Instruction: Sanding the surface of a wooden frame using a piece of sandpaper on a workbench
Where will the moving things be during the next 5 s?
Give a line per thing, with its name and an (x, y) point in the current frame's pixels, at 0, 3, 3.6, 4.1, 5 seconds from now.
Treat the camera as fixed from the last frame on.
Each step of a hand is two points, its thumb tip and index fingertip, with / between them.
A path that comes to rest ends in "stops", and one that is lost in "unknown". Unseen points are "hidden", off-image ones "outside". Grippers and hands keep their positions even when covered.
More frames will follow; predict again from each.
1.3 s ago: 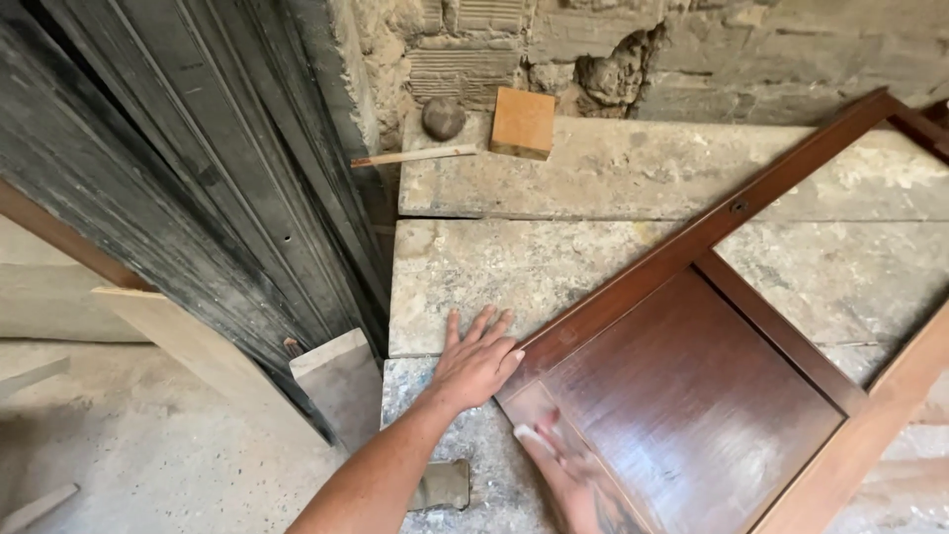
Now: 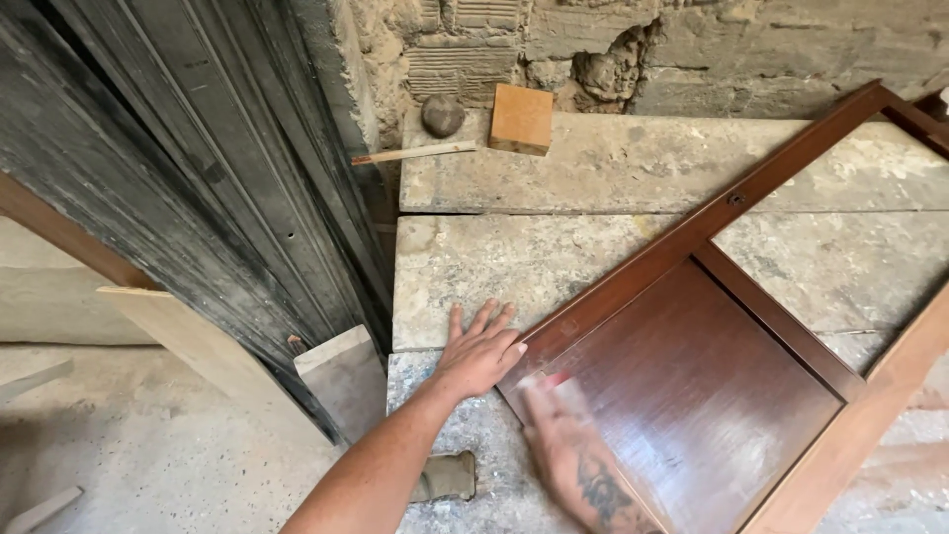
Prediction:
piece of sandpaper: (552, 387) (537, 390) (562, 447) (560, 440) (534, 415)
right hand: (522, 434)/(528, 379) (523, 413)/(516, 390) (560, 478)/(542, 440) (569, 442)/(554, 428) (536, 454)/(520, 419)

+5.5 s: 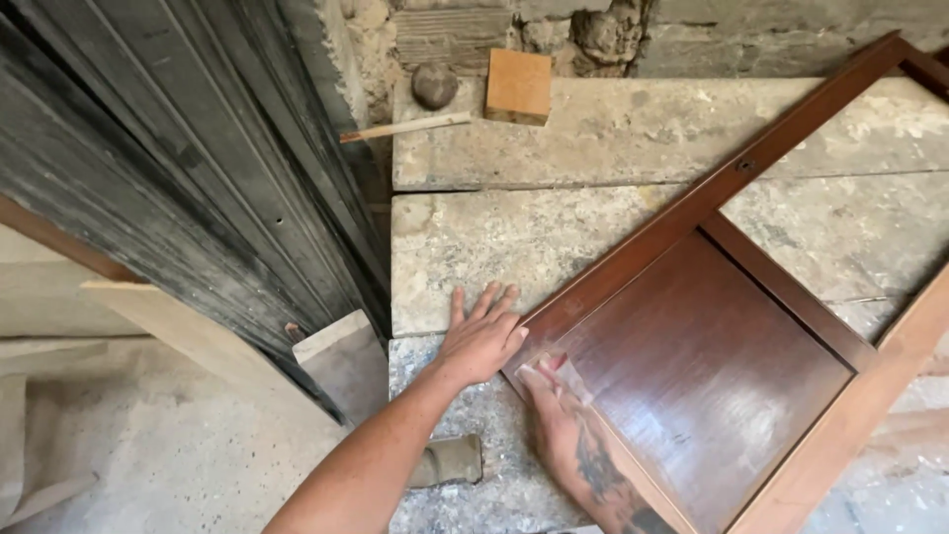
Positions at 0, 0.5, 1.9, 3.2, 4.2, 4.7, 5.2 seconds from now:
piece of sandpaper: (555, 372) (558, 403) (568, 356) (604, 412) (579, 405) (543, 362) (527, 429)
right hand: (536, 411)/(526, 371) (569, 420)/(554, 391) (549, 371)/(543, 347) (585, 431)/(568, 397) (563, 428)/(555, 400) (533, 392)/(521, 362) (536, 454)/(530, 420)

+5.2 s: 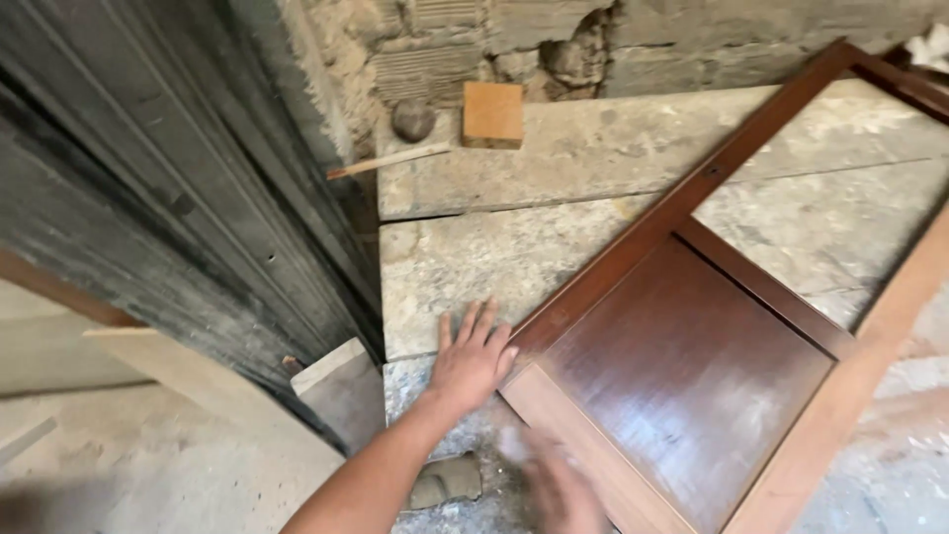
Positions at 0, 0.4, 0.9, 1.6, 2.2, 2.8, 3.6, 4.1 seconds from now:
piece of sandpaper: (522, 444) (665, 517) (638, 502) (525, 384) (538, 365) (535, 366) (542, 345) (514, 387)
left hand: (516, 351)/(511, 334) outside outside/(644, 497) (523, 422)/(568, 396) (539, 400)/(572, 385) (536, 397)/(568, 376) (553, 379)/(576, 358) (528, 417)/(553, 374)
right hand: (532, 468)/(524, 434) (675, 525)/(707, 495) (640, 502)/(631, 463) (585, 445)/(599, 418) (592, 446)/(602, 415) (591, 449)/(602, 419) stops

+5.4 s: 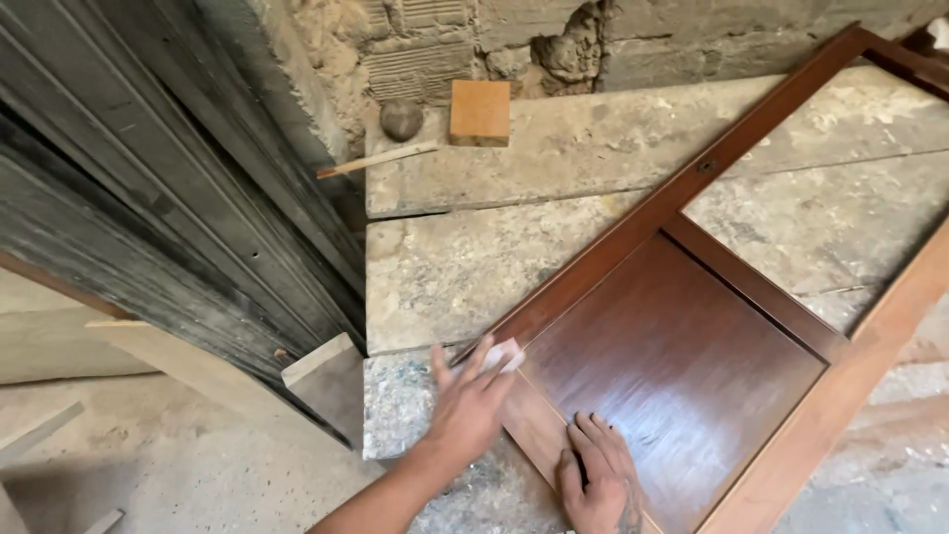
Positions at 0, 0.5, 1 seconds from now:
piece of sandpaper: (500, 356) (473, 384) (502, 356)
left hand: (487, 406)/(520, 368) (458, 426)/(492, 403) (489, 401)/(522, 363)

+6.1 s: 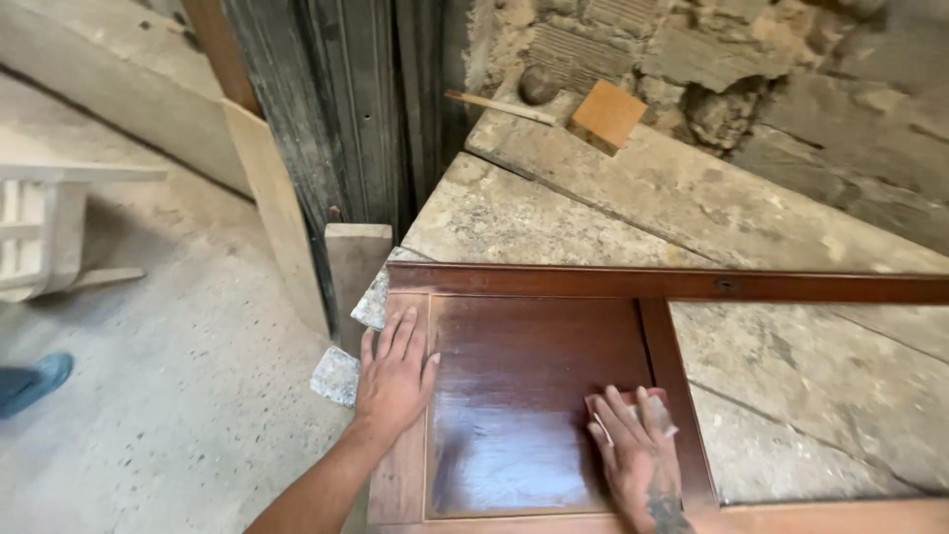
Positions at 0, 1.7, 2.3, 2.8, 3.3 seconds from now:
piece of sandpaper: (632, 411) (475, 386) (551, 379) (597, 414) (634, 428)
left hand: (435, 356)/(421, 319) (406, 344)/(389, 349) (408, 345)/(390, 351) (417, 348)/(388, 353) (418, 349)/(389, 355)
right hand: (596, 439)/(580, 406) (498, 397)/(480, 389) (572, 389)/(560, 379) (573, 440)/(569, 412) (628, 454)/(621, 409)

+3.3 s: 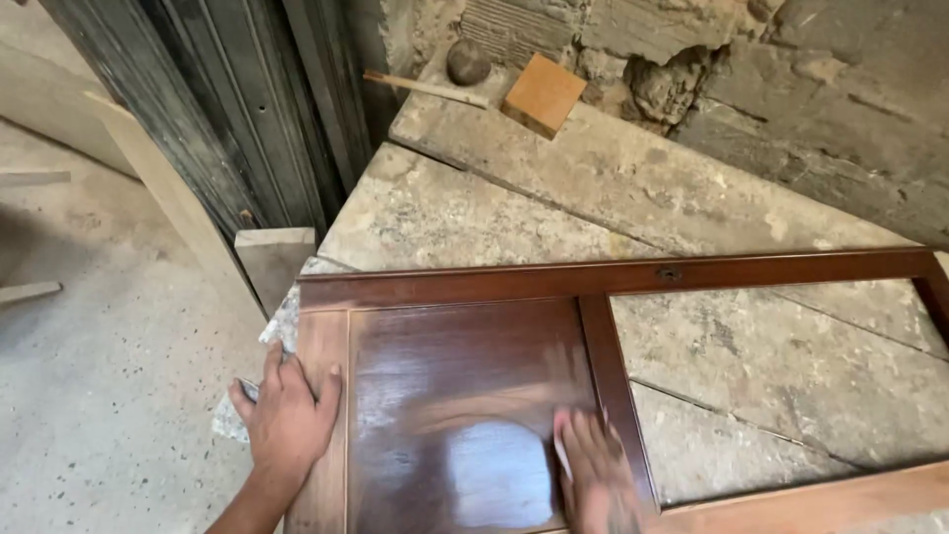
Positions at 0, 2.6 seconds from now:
piece of sandpaper: (575, 433) (561, 373)
right hand: (571, 459)/(561, 414) (545, 396)/(545, 381)

